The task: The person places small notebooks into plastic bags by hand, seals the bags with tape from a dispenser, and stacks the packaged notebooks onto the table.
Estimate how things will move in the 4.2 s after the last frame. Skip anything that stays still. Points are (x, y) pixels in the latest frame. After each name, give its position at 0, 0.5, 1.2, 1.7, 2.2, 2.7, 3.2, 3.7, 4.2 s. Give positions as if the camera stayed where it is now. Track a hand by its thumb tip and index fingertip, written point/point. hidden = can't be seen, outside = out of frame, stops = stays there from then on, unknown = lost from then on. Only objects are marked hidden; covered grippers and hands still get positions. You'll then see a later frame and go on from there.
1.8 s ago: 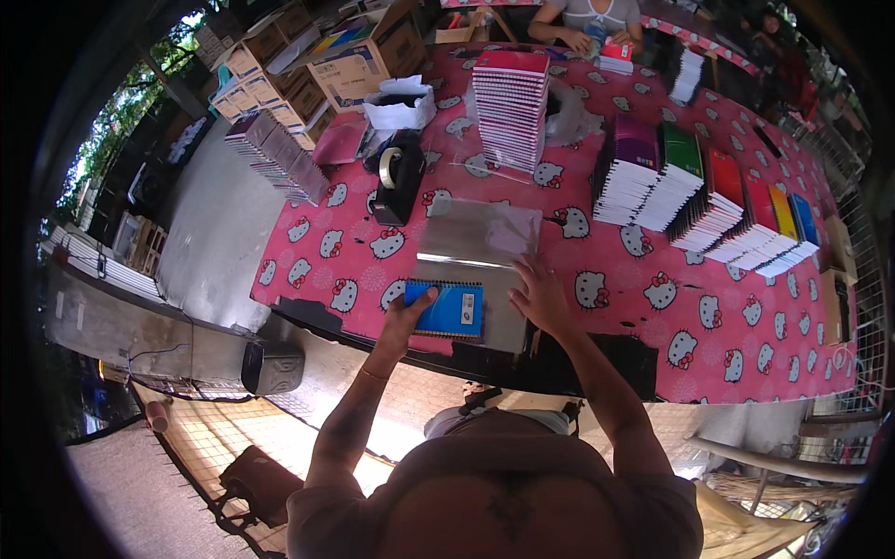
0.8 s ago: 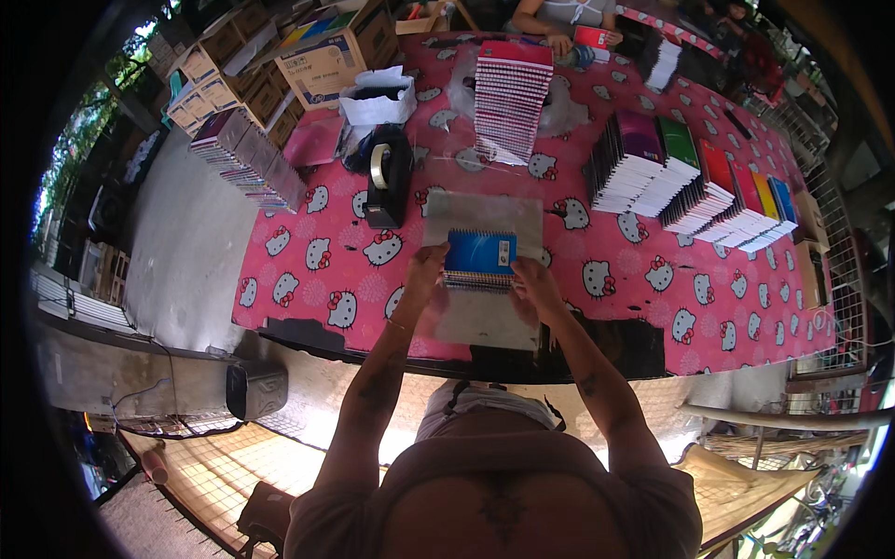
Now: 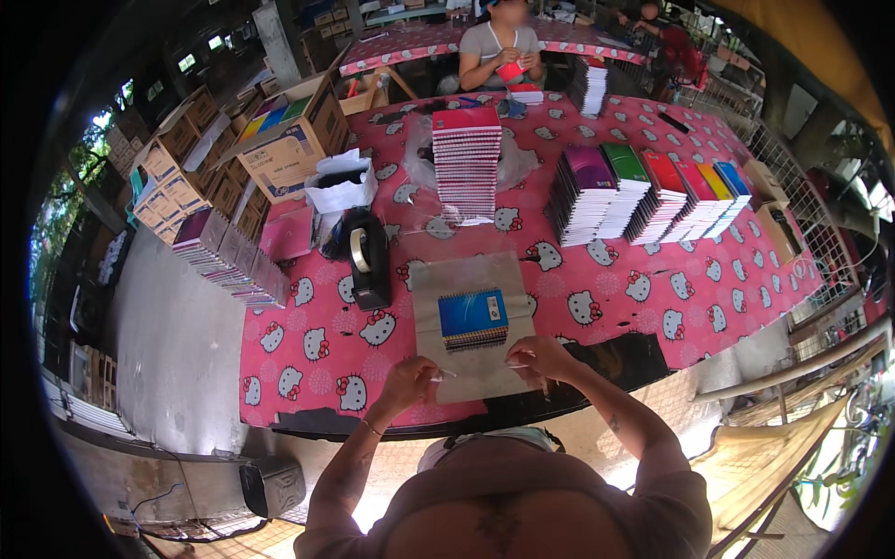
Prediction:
bundle of small spiral notebooks with blue and purple covers: (473, 317) (472, 315) (468, 315) (457, 312) (467, 315) (464, 312) (459, 308) stops
clear plastic bag: (473, 326) (467, 320) (464, 316) (456, 311) (463, 318) (462, 316) (458, 313) (457, 315) (454, 307)
left hand: (433, 374)/(434, 368) (419, 316)/(423, 308) (453, 277)/(455, 270) (420, 242)/(420, 231) (387, 194)/(367, 188) (467, 253)/(469, 240) (453, 270)/(453, 260) (449, 270)/(451, 260) (445, 278)/(449, 268)
right hand: (513, 363)/(512, 356) (457, 366)/(453, 337) (456, 361)/(449, 336) (448, 361)/(438, 334) (456, 361)/(450, 333) (450, 360)/(444, 333) (446, 354)/(440, 332) stops

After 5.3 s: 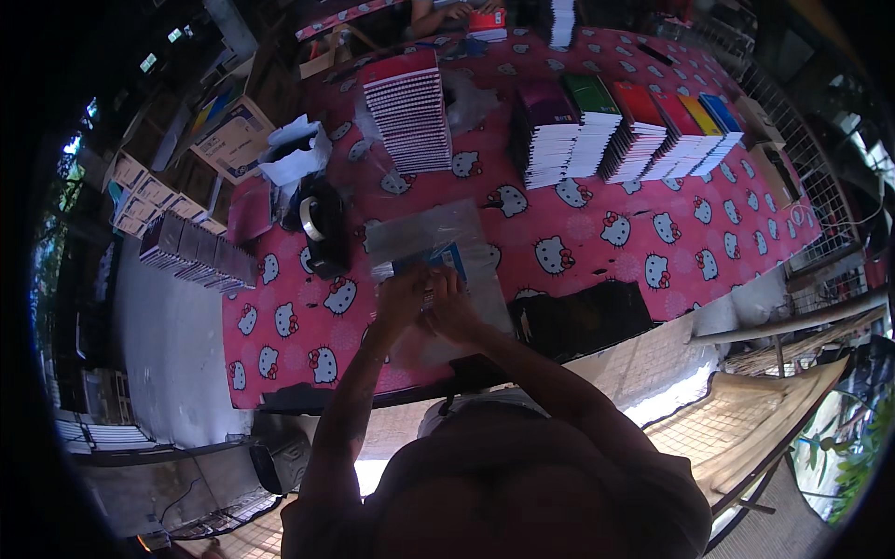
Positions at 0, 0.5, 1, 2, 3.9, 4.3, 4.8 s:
bundle of small spiral notebooks with blue and purple covers: (431, 271) (418, 278) (425, 275) (424, 277) (405, 296) (404, 305) (427, 290)
clear plastic bag: (431, 273) (418, 278) (425, 275) (424, 277) (405, 296) (404, 302) (427, 288)
left hand: (424, 288)/(422, 270) (424, 295)/(419, 267) (331, 278)/(313, 269) (431, 282)/(409, 290) (336, 279)/(339, 275) (397, 277)/(400, 259) (399, 271)/(405, 260)
right hand: (426, 310)/(426, 276) (486, 235)/(483, 215) (457, 296)/(446, 271) (446, 303)/(440, 283) (435, 247)/(429, 209) (405, 306)/(402, 282) (462, 289)/(461, 250)

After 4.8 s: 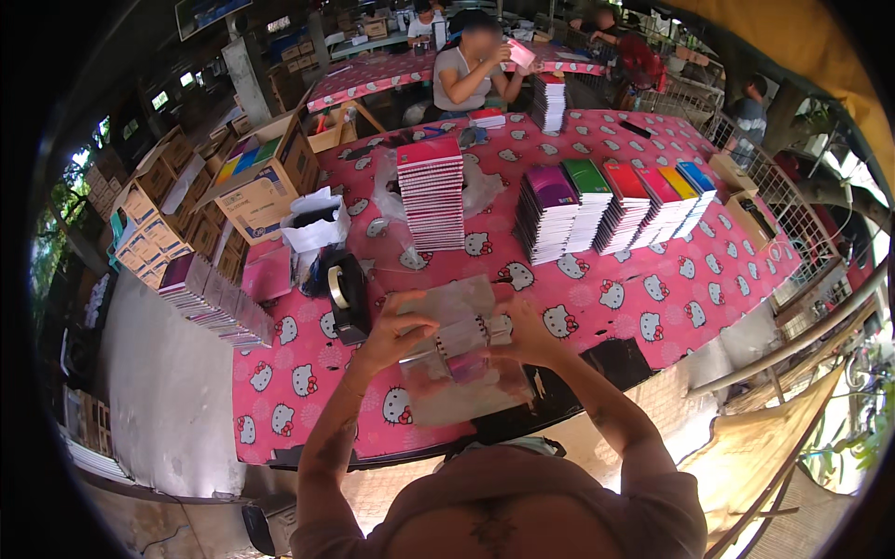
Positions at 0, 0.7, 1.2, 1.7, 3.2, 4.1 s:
left hand: (429, 335)/(435, 325) (445, 330)/(442, 307) (453, 358)/(456, 337) (453, 340)/(442, 323) (450, 329)/(443, 321) (450, 368)/(433, 344)
right hand: (486, 352)/(484, 317) (465, 324)/(457, 310) (468, 357)/(462, 340) (459, 336)/(456, 317) (464, 335)/(464, 304) (483, 346)/(473, 333)

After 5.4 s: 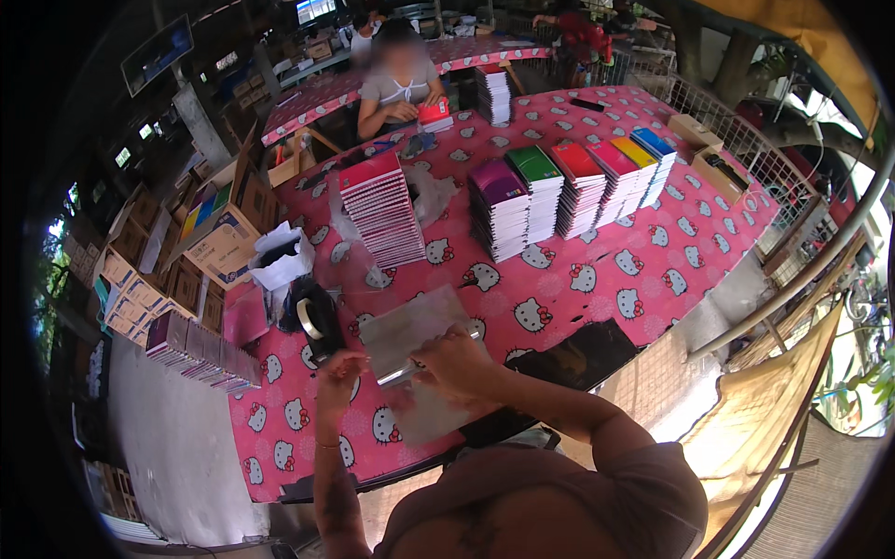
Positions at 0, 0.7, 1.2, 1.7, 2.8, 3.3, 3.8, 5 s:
clear plastic bag: (445, 372) (448, 352) (447, 356) (445, 359) (445, 363) (445, 359) (442, 370) (437, 366)
left hand: (359, 368)/(359, 359) (405, 369)/(407, 359) (413, 350)/(421, 341) (403, 358)/(412, 346) (426, 358)/(432, 350) (432, 368)/(409, 322) (408, 365)/(407, 348) (418, 349)/(404, 338)
right hand: (420, 381)/(419, 363) (462, 360)/(463, 310) (458, 382)/(442, 350) (456, 371)/(448, 343) (430, 367)/(421, 350) (432, 359)/(422, 317) (430, 365)/(411, 343) (443, 353)/(433, 330)

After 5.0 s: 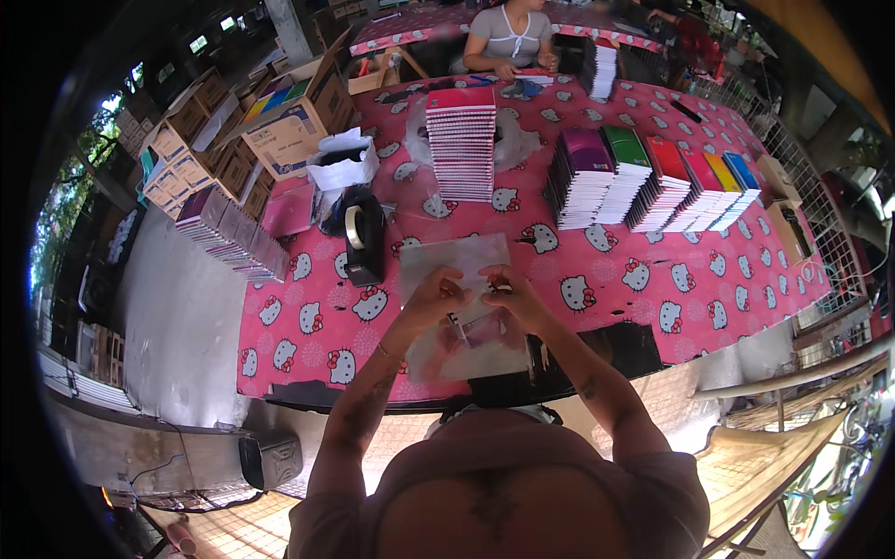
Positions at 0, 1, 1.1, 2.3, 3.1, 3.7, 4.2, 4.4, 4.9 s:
bundle of small spiral notebooks with blue and purple covers: (475, 310) (478, 309) (479, 307) (277, 307) (281, 293) stops
clear plastic bag: (475, 310) (478, 309) (479, 307) (277, 307) (281, 293) stops
blue spiral notebook: (741, 172) (741, 172) (741, 172) (741, 172) (741, 172) (761, 181) (700, 300) (699, 295) hidden
yellow spiral notebook: (722, 172) (722, 172) (722, 172) (722, 172) (722, 172) (715, 169) (692, 281) (687, 285) (676, 287)
pink spiral notebook: (699, 170) (699, 170) (699, 170) (699, 170) (699, 170) (699, 170) (699, 170) (699, 170) (696, 284)
red spiral notebook: (666, 159) (666, 159) (666, 159) (666, 159) (666, 159) (666, 159) (666, 159) (666, 159) (707, 221)
left hand: (461, 288)/(450, 273) (480, 291)/(476, 281) (474, 291)/(472, 282) (272, 322)/(271, 329) (436, 204)/(413, 178) (715, 190)/(718, 181) (677, 301)/(688, 289) (680, 289)/(687, 271) (691, 230)/(687, 218)
right hand: (484, 300)/(482, 274) (483, 296)/(480, 272) (485, 297)/(483, 272) (415, 355)/(408, 316) (664, 269)/(684, 242) (758, 214)/(760, 202) (684, 302)/(686, 286) (697, 269)/(701, 244) (688, 301)/(688, 288)

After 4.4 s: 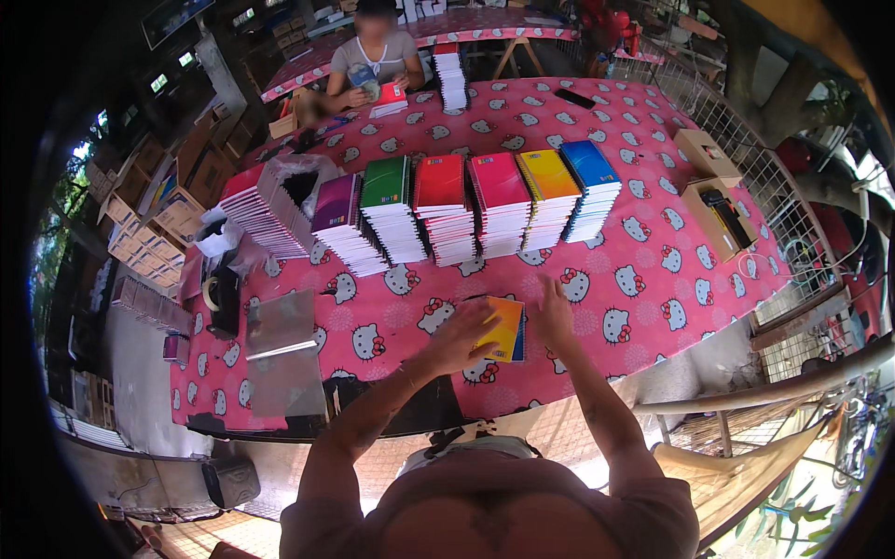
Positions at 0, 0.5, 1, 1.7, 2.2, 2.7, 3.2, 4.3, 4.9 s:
pink spiral notebook: (498, 180) (512, 325) (513, 335) (513, 335) hidden hidden hidden hidden hidden
red spiral notebook: (438, 182) (443, 263) (468, 339) (468, 339) (468, 339) (468, 339) (468, 339) hidden hidden
green spiral notebook: (385, 182) (385, 182) (382, 175) (380, 168) (502, 325) (479, 354) (479, 354) hidden hidden
pink spiral notebook: hidden (497, 183) (497, 183) (497, 183) (497, 183) (460, 183) (507, 324) (444, 329) hidden
blue spiral notebook: (589, 164) (589, 164) (589, 164) (589, 164) (589, 164) (582, 208) (529, 336) hidden hidden
purple spiral notebook: (336, 201) (336, 201) (336, 201) (336, 201) (336, 201) (336, 201) (336, 201) (460, 343) hidden
left hand: (488, 332)/(495, 310) (452, 271)/(450, 256) (417, 209)/(426, 185) (389, 183)/(390, 168) (515, 366)/(520, 338) (442, 195)/(444, 180) (407, 248)/(403, 214) (442, 353)/(443, 332) (287, 390)/(267, 353)
right hand: (531, 301)/(534, 269) (508, 344)/(503, 329) (516, 293)/(510, 278) (521, 334)/(517, 325) (549, 282)/(554, 261) (606, 236)/(605, 220) (543, 320)/(548, 301) (471, 327)/(467, 326) (277, 389)/(288, 340)

